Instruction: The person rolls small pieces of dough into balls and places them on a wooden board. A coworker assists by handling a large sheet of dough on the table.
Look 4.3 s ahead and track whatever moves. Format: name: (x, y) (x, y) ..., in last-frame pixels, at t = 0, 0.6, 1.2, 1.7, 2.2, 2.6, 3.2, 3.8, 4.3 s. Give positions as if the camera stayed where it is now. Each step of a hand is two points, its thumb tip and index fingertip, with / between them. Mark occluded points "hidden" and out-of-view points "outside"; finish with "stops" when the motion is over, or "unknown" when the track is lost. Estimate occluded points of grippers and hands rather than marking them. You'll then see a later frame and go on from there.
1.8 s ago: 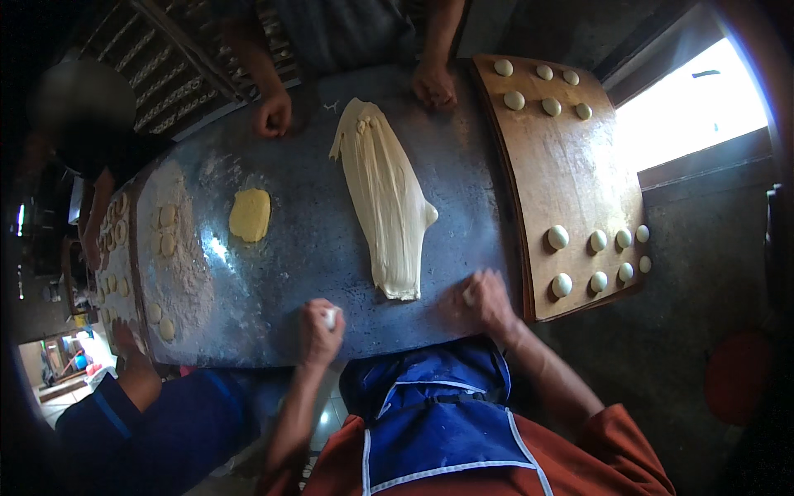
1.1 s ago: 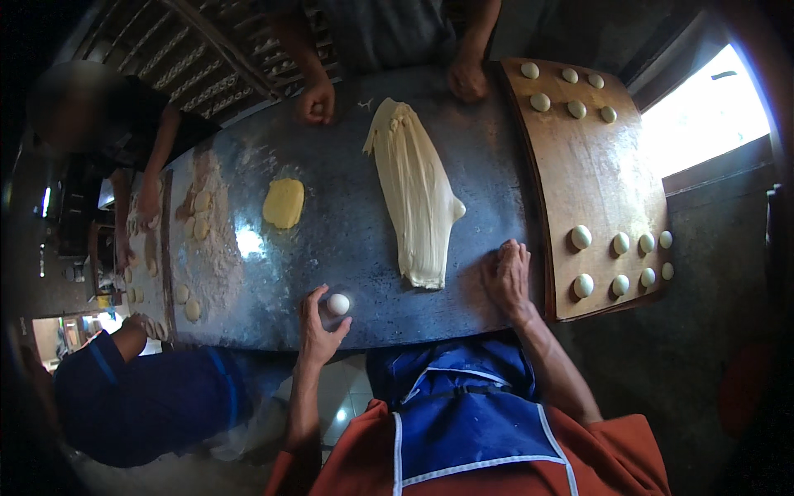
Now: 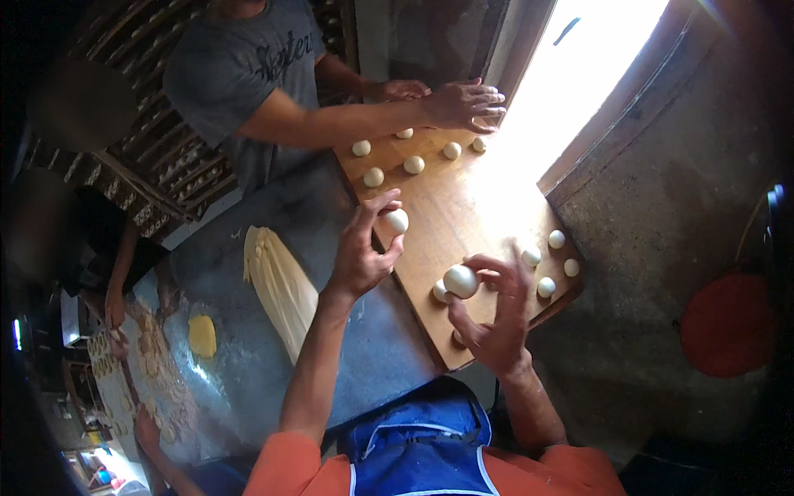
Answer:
small white dough ball: (460, 280) (424, 254) stops
small white dough ball: hidden hidden hidden hidden hidden hidden (269, 391) (287, 398) (283, 400)
small white dough ball: hidden hidden hidden hidden hidden hidden (395, 348) (393, 364) hidden
left hand: (399, 237)/(397, 191) (303, 392)/(281, 368) (320, 406)/(320, 396) (328, 346)/(339, 353) (301, 431)/(305, 424) (286, 364)/(264, 361) (280, 381)/(266, 384) (290, 394)/(282, 393) (285, 391)/(278, 392)
right hand: (452, 297)/(491, 244) (416, 370)/(417, 328) (312, 353)/(312, 364) (309, 450)/(300, 434) (313, 411)/(304, 399) (342, 354)/(347, 334) (376, 349)/(383, 335) (381, 368)/(385, 355) (357, 366)/(363, 360)

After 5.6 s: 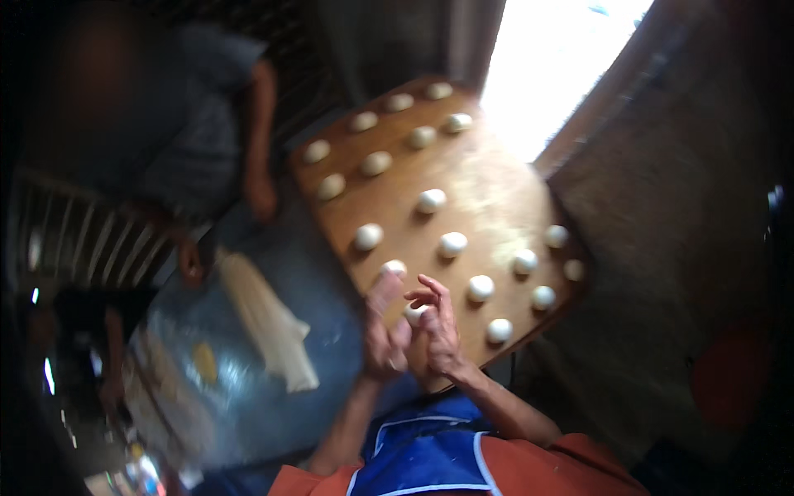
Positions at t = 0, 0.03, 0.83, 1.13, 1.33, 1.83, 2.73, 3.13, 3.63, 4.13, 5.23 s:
small white dough ball: hidden hidden hidden hidden hidden hidden (302, 412) (299, 418) (270, 394) (293, 421) (363, 312)
small white dough ball: hidden hidden hidden hidden hidden hidden hidden hidden (350, 350) (351, 392) (503, 257)
large stretched sheet of dough: (268, 320) (268, 320) (261, 328) (261, 320) (260, 323) (257, 308) (261, 328) stops
left hand: (408, 310)/(404, 267) (403, 346)/(398, 303) (306, 383)/(321, 385) (305, 400)/(339, 408) (306, 352)/(314, 357) (322, 383)/(329, 390) (312, 407)/(301, 404) (309, 410)/(297, 410) (265, 385)/(258, 389) (299, 411)/(290, 414) (368, 323)/(369, 289)
right hand: (421, 303)/(419, 273) (421, 311)/(399, 289) (327, 402)/(331, 387) (306, 382)/(311, 390) (329, 403)/(336, 400) (263, 408)/(267, 401) (349, 399)/(350, 378) (357, 398)/(359, 382) (339, 355)/(344, 339) (345, 395)/(345, 386) (398, 359)/(395, 339)

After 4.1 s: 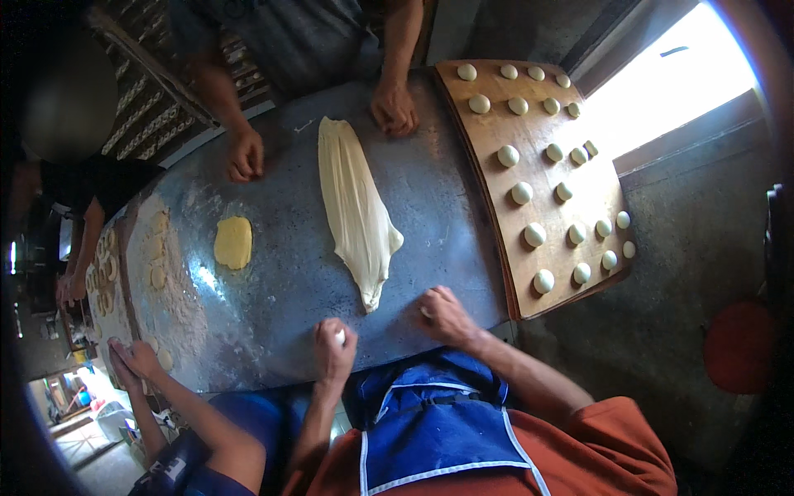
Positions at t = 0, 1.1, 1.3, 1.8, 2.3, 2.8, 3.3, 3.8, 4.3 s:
small white dough ball: (340, 336) (522, 210) (593, 188) (589, 177) (589, 177) (589, 177) (589, 177) hidden hidden
small white dough ball: (427, 311) (616, 211) (642, 193) (608, 177) (608, 177) (608, 177) (608, 177) hidden hidden
left hand: (346, 327)/(338, 327) (510, 227)/(535, 192) (588, 204)/(595, 165) (521, 285)/(509, 225) (252, 203)/(224, 193) (315, 317)/(306, 265) (322, 281)/(303, 254) (375, 287)/(387, 294) (363, 306)/(394, 343)
right hand: (415, 314)/(424, 302) (523, 270)/(531, 247) (629, 194)/(670, 192) (527, 218)/(458, 229) (492, 272)/(431, 285) (342, 304)/(318, 277) (356, 365)/(346, 313) (386, 293)/(393, 271) (380, 283)/(376, 300)

